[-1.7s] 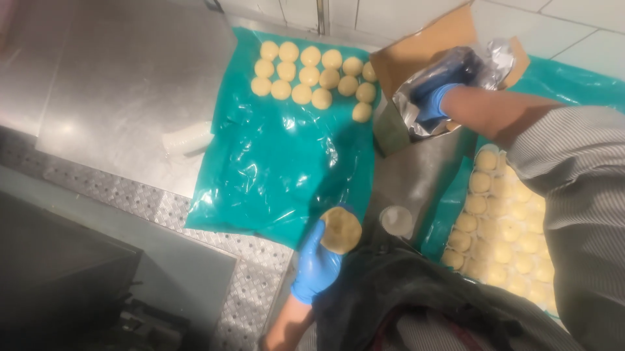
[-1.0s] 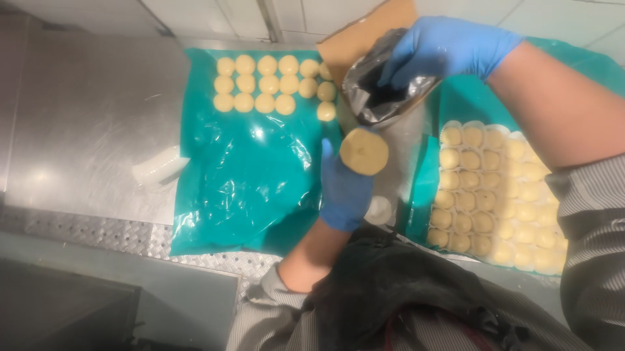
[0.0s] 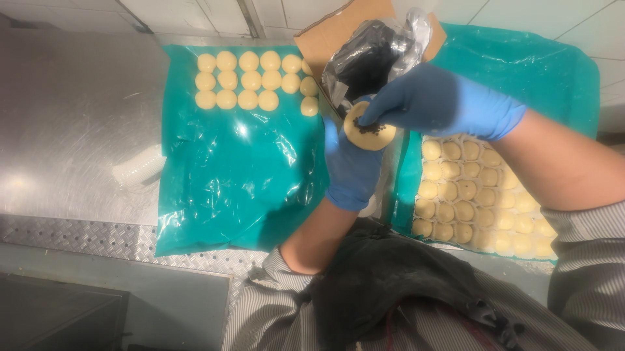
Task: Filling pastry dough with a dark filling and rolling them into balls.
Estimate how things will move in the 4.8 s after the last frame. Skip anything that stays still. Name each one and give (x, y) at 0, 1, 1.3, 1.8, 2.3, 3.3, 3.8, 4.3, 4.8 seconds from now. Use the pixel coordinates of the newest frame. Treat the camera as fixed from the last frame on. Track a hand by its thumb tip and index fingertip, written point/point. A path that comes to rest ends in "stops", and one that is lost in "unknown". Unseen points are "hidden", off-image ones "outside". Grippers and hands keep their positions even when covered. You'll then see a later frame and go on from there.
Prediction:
pale yellow dough piece: (369, 128) (341, 146) (342, 140) (364, 145) (452, 178) (551, 213) (544, 234) (547, 233) (543, 241)
pinch of dark chocolate chips: (369, 127) (340, 143) (341, 138) (365, 144) (454, 173) (558, 217) (546, 237) (552, 233) hidden
left hand: (381, 131)/(366, 106) (352, 151)/(336, 128) (358, 147)/(344, 124) (388, 148)/(365, 121) (480, 195)/(474, 156) (578, 212)/(570, 199) (570, 234)/(569, 231) (553, 241)/(568, 231) (562, 237)/(548, 229)
right hand: (386, 120)/(366, 121) (363, 98)/(364, 88) (371, 90)/(373, 86) (377, 135)/(362, 137) (490, 192)/(478, 174) (571, 222)/(569, 208) (563, 240)/(566, 237) (558, 235)/(567, 232) (562, 255)/(565, 240)

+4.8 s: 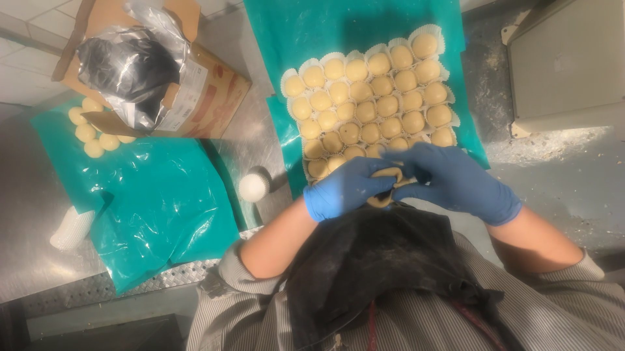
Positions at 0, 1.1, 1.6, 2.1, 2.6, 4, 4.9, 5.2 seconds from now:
pale yellow dough piece: (386, 185) (387, 171) (387, 181) (387, 194) (387, 197) (359, 213) (363, 188) (375, 182)
left hand: (395, 177)/(400, 167) (384, 161)/(396, 147) (394, 185)/(403, 173) (387, 193)/(401, 179) (382, 192)/(396, 187) (334, 133)/(411, 133) (320, 150)/(394, 127) (328, 158)/(386, 125)
right hand: (400, 194)/(404, 177) (401, 174)/(411, 169) (397, 183)/(407, 173) (392, 204)/(389, 178) (391, 211)/(398, 192) (360, 231)/(366, 206) (358, 205)/(369, 178) (380, 175)/(378, 174)

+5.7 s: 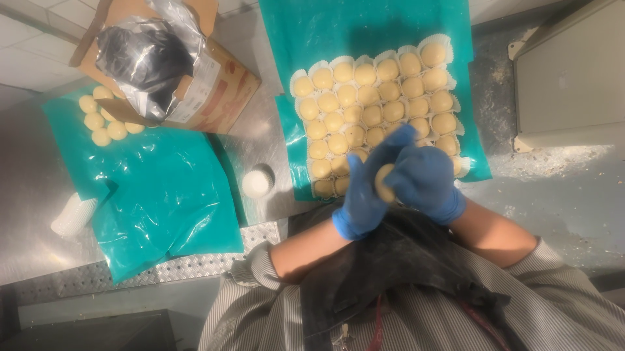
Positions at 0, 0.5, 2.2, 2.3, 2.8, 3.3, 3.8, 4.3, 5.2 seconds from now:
pale yellow dough piece: (387, 183) (381, 194) hidden hidden (392, 169) (430, 156) (439, 152) (380, 181) (363, 140)
white paper baking cup: hidden hidden hidden hidden hidden (273, 181) (269, 182) (327, 151) (361, 141)
left hand: (346, 157)/(406, 126) (348, 154)/(405, 131) (324, 147)/(329, 153) (300, 166)/(342, 140) (276, 165)/(273, 145) (258, 182)/(253, 182) (248, 186)/(244, 166) (312, 155)/(307, 150) (359, 142)/(355, 121)
right hand: (388, 187)/(392, 180) (378, 214)/(388, 191) (334, 213)/(327, 182) (331, 207)/(325, 179) (385, 160)/(372, 154) (433, 147)/(417, 142) (439, 160)/(429, 139) (387, 177)/(372, 151) (366, 136)/(367, 114)

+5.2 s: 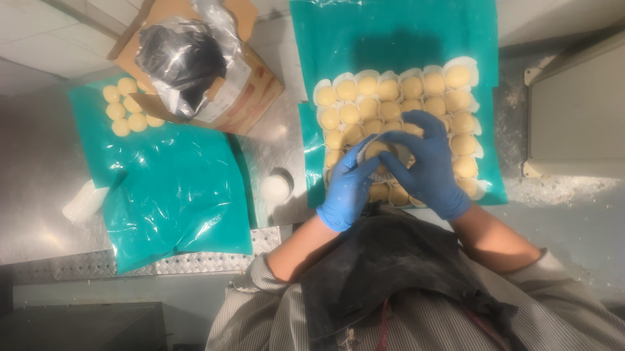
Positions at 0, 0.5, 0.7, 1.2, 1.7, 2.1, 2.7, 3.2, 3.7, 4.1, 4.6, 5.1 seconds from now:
pale yellow dough piece: (377, 156) (336, 68) (322, 64) (332, 69) stops
pale yellow dough piece: hidden hidden hidden (209, 116) (192, 120) (178, 125) (298, 185) (341, 193) (365, 182) (368, 178) (373, 188) (370, 196)
white paper baking cup: (375, 156) (331, 70) (319, 65) (331, 64) stops
left hand: (373, 157)/(371, 136) (296, 183)/(299, 169) (261, 206)/(266, 194) (187, 152)/(198, 144) (209, 105)/(214, 104) (187, 126)/(182, 126) (260, 199)/(259, 177) (327, 193)/(330, 178) (357, 184)/(357, 174) (354, 178)/(354, 171) (363, 190)/(359, 179) (363, 203)/(354, 186)
right hand: (381, 153)/(385, 131) (335, 66)/(343, 58) (322, 62)/(333, 59) (357, 116)/(365, 115) (418, 177)/(420, 177) (380, 181)/(382, 179) (300, 180)/(303, 172) (338, 196)/(341, 183) (360, 187)/(360, 175) (361, 180)/(361, 173) (370, 183)/(372, 181) (369, 197)/(373, 194)

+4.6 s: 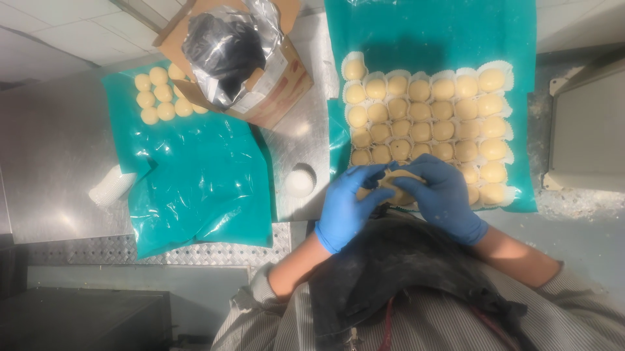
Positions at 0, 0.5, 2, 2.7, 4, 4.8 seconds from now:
pale yellow dough piece: (400, 185) (397, 193) (401, 194) (395, 196) (286, 215) (255, 216)
left hand: (391, 187)/(387, 176) (390, 200)/(381, 183) (382, 201)/(384, 189) (386, 208)/(380, 193) (290, 208)/(284, 176) (247, 218)/(254, 198)
right hand: (396, 181)/(398, 179) (395, 194)/(399, 192) (399, 208)/(397, 175) (399, 202)/(402, 191) (284, 210)/(284, 206) (300, 84)/(298, 60)

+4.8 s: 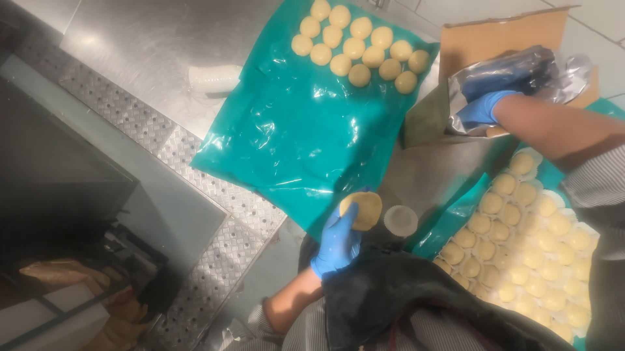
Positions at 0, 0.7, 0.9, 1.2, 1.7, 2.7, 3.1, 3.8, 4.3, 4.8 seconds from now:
pale yellow dough piece: (361, 211) (399, 164) (431, 152) (458, 139) (437, 130) (412, 157) (405, 164) (402, 166) (437, 170) (451, 177)
pinch of dark chocolate chips: hidden hidden hidden hidden (447, 134) (412, 156) (404, 164) (402, 165) (435, 171) (453, 177)
left hand: (353, 207)/(366, 192) (386, 163)/(400, 146) (440, 162)/(435, 133) (448, 131)/(471, 118) (420, 115)/(447, 108) (401, 152)/(418, 135) (380, 149)/(403, 146) (413, 180)/(409, 150) (432, 158)/(450, 153) (447, 171)/(463, 154)
right hand: (452, 117)/(462, 93) (488, 95)/(482, 87) (506, 84)/(490, 75) (459, 127)/(448, 124) (455, 140)/(439, 134) (444, 95)/(442, 86) (449, 105)/(450, 98) (480, 85)/(480, 85) (449, 175)/(436, 165) (501, 121)/(501, 110)

